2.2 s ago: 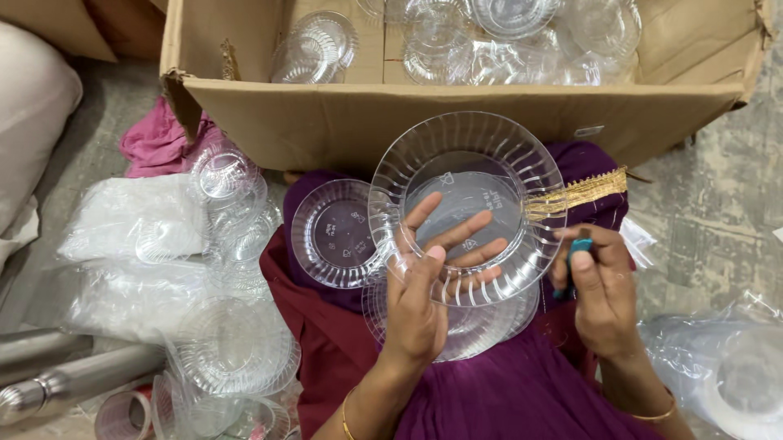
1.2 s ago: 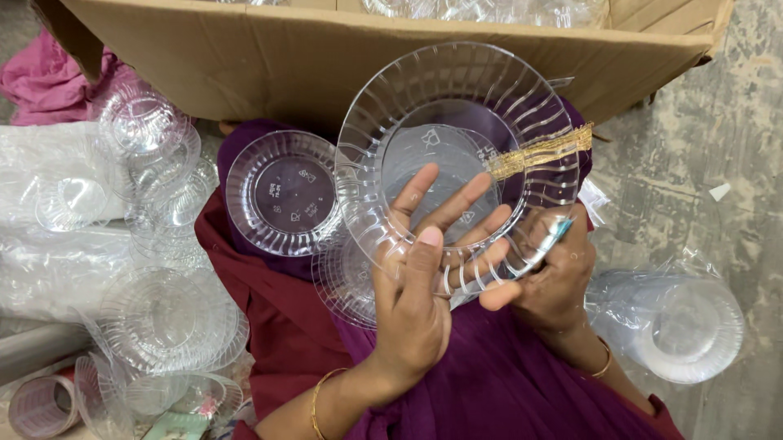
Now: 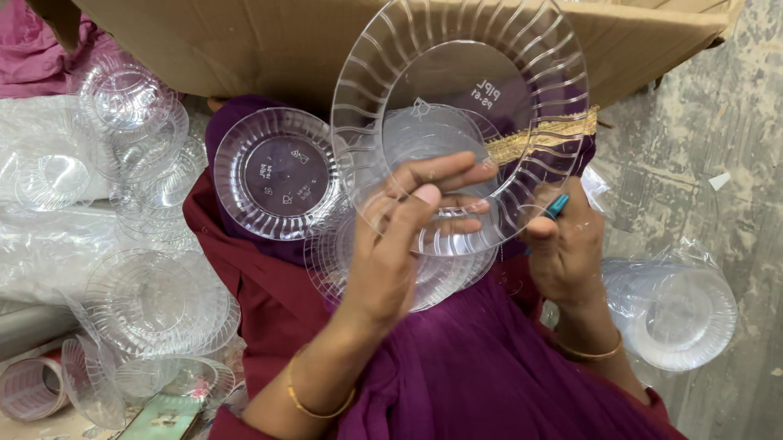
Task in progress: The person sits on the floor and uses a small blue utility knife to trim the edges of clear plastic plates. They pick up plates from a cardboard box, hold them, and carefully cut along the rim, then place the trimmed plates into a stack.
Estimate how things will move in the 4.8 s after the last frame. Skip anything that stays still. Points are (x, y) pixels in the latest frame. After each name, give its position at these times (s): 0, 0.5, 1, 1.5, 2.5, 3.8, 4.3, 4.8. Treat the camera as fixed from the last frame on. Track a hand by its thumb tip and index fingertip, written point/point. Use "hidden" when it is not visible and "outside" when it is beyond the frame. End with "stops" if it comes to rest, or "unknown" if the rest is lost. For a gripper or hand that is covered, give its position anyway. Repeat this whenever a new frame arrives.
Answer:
blue utility knife: (554, 209) (585, 204) (591, 205) (582, 210) (541, 207) (546, 205) (525, 209) (535, 189)
clear fluted plastic plate: (460, 116) (476, 145) (481, 148) (483, 137) (458, 120) (456, 119) (458, 127) (451, 135)
left hand: (432, 185)/(460, 153) (454, 215)/(456, 150) (458, 212)/(461, 150) (467, 207)/(467, 139) (465, 179)/(450, 125) (454, 183)/(405, 122) (425, 172)/(435, 128) (425, 177)/(420, 126)
right hand: (537, 221)/(527, 210) (531, 280)/(573, 209) (530, 219)/(564, 221) (527, 272)/(564, 197) (525, 226)/(516, 194) (518, 230)/(517, 200) (496, 220)/(518, 205) (480, 227)/(523, 184)

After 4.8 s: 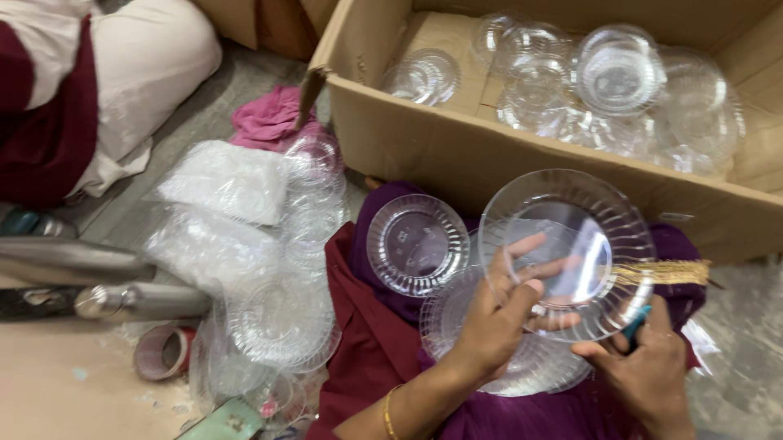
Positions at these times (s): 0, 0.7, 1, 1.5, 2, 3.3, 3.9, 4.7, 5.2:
blue utility knife: (635, 325) (645, 324) (642, 325) (639, 323) (639, 325) (629, 345) (637, 347) (642, 353) (667, 347)
clear fluted plastic plate: (565, 254) (582, 255) (580, 256) (579, 255) (577, 256) (551, 267) (558, 265) (561, 258) (536, 313)
left hand: (535, 281)/(537, 240) (551, 281)/(549, 238) (551, 281)/(549, 238) (549, 282)/(548, 234) (544, 282)/(546, 227) (524, 294)/(527, 247) (531, 295)/(533, 245) (529, 289)/(533, 241) (502, 289)/(512, 226)
right hand: (571, 345)/(622, 317) (585, 338)/(626, 318) (584, 340)/(627, 335) (581, 338)/(626, 334) (583, 339)/(627, 332) (554, 381)/(613, 342) (567, 378)/(617, 344) (647, 376)/(625, 344) (621, 324)/(627, 281)

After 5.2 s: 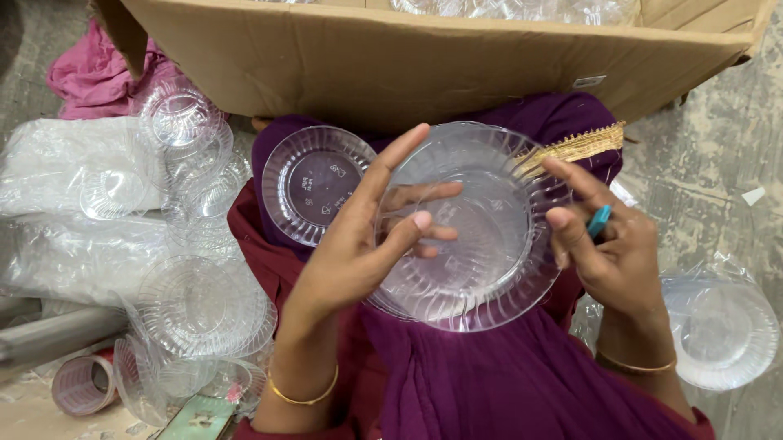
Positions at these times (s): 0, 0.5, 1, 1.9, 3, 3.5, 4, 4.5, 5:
blue utility knife: (597, 224) (564, 227) (611, 241) (579, 208) (609, 215) (600, 214) (593, 219) (576, 222) (571, 221)
clear fluted plastic plate: (467, 226) (459, 280) (484, 245) (439, 234) hidden hidden hidden hidden hidden
clear fluted plastic plate: (323, 186) (323, 186) (326, 186) (410, 235) (476, 179) (496, 192) (492, 189) (479, 169) (481, 162)
left hand: (422, 214)/(420, 137) (436, 222)/(461, 170) (277, 149)/(272, 144) (310, 177)/(317, 148) (444, 215)/(410, 144) (454, 220)/(427, 141) (450, 218)/(424, 139) (446, 207)/(410, 135) (453, 205)/(408, 134)
right hand: (552, 212)/(553, 165) (519, 220)/(504, 186) (544, 220)/(546, 189) (546, 206)/(532, 159) (575, 238)/(574, 209) (554, 297)/(574, 215) (538, 278)/(558, 216) (548, 260)/(553, 219) (517, 268)/(552, 226)

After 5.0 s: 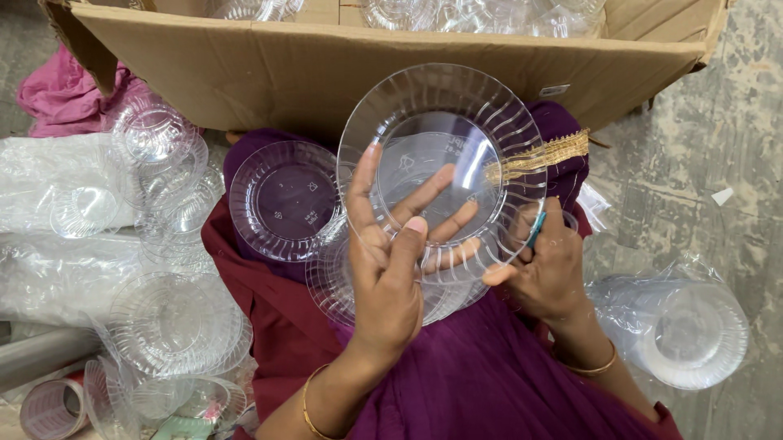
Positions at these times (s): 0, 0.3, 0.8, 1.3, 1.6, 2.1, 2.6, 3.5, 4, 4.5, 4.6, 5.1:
blue utility knife: (536, 229) (521, 233) (545, 209) (559, 201) (561, 201) (548, 213) (535, 221) (519, 214) (525, 213) (535, 203) (533, 203) (551, 214)
clear fluted plastic plate: (442, 174) (435, 160) (473, 133) (469, 136) (468, 138) (447, 169) (443, 164) (431, 148) (433, 158) (441, 150) (440, 152) (458, 149)
left hand: (414, 218)/(367, 147) (417, 209)/(362, 145) (436, 187)/(440, 149) (441, 191)/(430, 131) (439, 192)/(420, 129) (426, 218)/(408, 156) (426, 214)/(405, 155) (418, 201)/(417, 147) (425, 213)/(420, 162) (431, 205)/(426, 156) (433, 207)/(426, 155) (441, 203)/(440, 155)
right hand: (483, 277)/(520, 234) (492, 254)/(504, 232) (526, 219)/(528, 214) (538, 208)/(546, 207) (538, 208)/(546, 205) (491, 276)/(529, 215) (477, 266)/(521, 221) (479, 261)/(511, 218) (476, 256)/(512, 207) (479, 254)/(520, 177) (480, 253)/(519, 175) (530, 213)/(532, 180)

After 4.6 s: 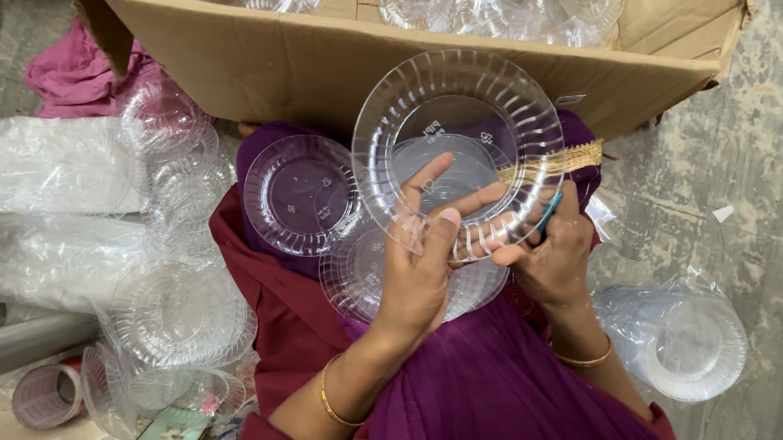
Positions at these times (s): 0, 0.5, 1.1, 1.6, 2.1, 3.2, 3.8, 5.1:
blue utility knife: (548, 210) (566, 222) (551, 255) (527, 205) (539, 215) hidden (570, 200) outside
clear fluted plastic plate: (458, 155) (476, 153) (416, 261) (416, 261) (416, 261) hidden hidden hidden
clear fluted plastic plate: (305, 196) (305, 196) (315, 188) (419, 195) (434, 197) (429, 271) (419, 267) (419, 267)
left hand: (450, 209)/(445, 157) (459, 205)/(459, 158) (281, 187)/(261, 171) (345, 168)/(335, 122) (340, 161)/(349, 163) (398, 153)/(401, 140) (326, 146)/(354, 134) (364, 115)/(396, 123)
right hand: (496, 257)/(534, 182) (547, 220)/(547, 188) (514, 258)/(518, 219) (487, 196)/(485, 167) (497, 199)/(496, 180) (469, 240)/(473, 219) (539, 195)/(539, 180) outside

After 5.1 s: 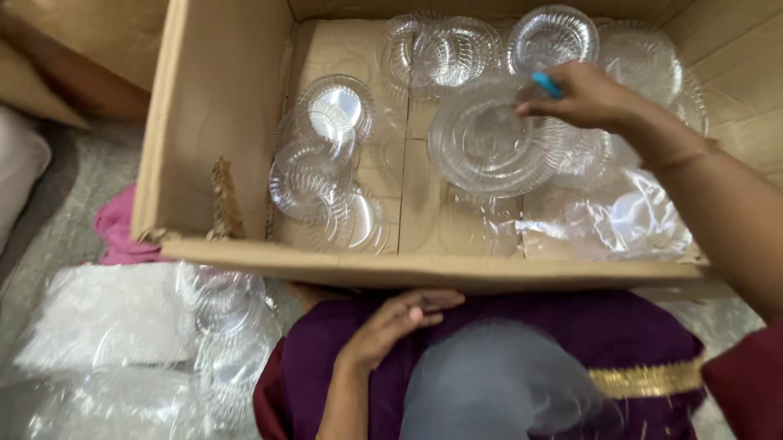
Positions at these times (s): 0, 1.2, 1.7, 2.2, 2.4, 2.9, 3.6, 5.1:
blue utility knife: (547, 84) outside outside outside outside outside outside outside
small bunch of clear plastic plates: (492, 137) (381, 401) (274, 418) outside outside (242, 429) outside (283, 355)
clear fluted plastic plate: hidden (560, 424) (564, 438) outside (541, 430) (562, 423) outside (579, 424)
left hand: (417, 308)/(449, 292) (299, 439)/(308, 369) outside/(182, 431) outside outside/(389, 408) outside outside (234, 372)/(212, 338)
right hand: (511, 108)/(512, 101) outside outside outside/(601, 439) outside outside outside/(596, 428) outside

